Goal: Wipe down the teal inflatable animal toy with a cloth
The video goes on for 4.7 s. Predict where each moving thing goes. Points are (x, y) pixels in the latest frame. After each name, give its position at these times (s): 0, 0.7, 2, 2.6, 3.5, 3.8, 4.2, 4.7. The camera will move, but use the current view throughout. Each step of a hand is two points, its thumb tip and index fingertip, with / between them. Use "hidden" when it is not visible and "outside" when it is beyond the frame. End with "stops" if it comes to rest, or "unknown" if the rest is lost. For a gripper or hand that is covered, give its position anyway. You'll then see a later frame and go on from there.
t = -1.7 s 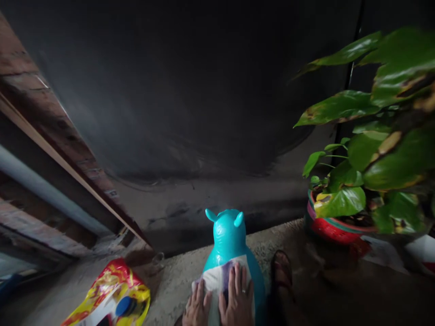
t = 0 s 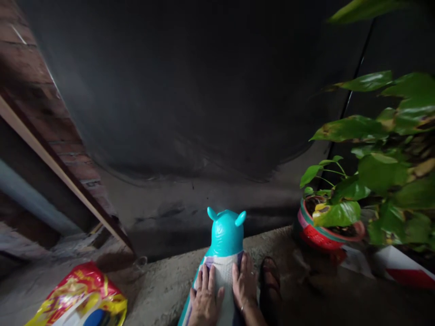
white cloth with purple stripes: (224, 283) hidden outside (225, 290) (222, 323) (209, 295) (208, 291) outside

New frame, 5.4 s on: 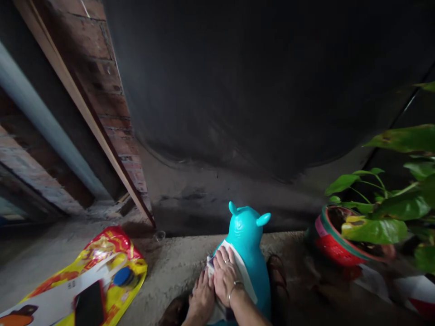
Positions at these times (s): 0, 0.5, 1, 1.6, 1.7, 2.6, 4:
white cloth with purple stripes: (222, 279) (224, 281) (224, 307) (232, 276) (232, 279) (235, 296) (230, 309)
left hand: (208, 285)/(211, 272) (210, 298)/(214, 279) (207, 311)/(205, 291) (221, 275)/(216, 259) (220, 277)/(216, 261) (220, 300)/(221, 277) (222, 325)/(222, 294)
right hand: (213, 270)/(212, 255) (219, 283)/(218, 268) (230, 310)/(246, 292) (241, 266)/(256, 252) (241, 269)/(257, 255) (242, 295)/(261, 282) unknown

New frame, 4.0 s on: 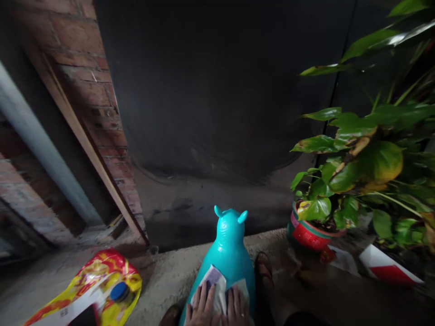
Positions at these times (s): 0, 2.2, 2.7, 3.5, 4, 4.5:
white cloth with purple stripes: (219, 299) (207, 268) (210, 293) (218, 275) (220, 273) (222, 296)

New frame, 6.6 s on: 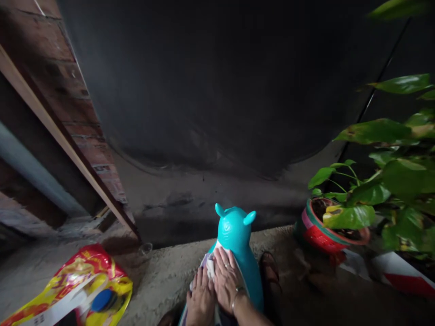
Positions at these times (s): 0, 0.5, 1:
white cloth with purple stripes: (213, 279) (217, 283) (215, 314)
left hand: (206, 284)/(208, 269) (209, 296)/(211, 277) (205, 324)/(203, 300)
right hand: (214, 277)/(212, 256) (217, 281)/(213, 265) (220, 324)/(220, 304)

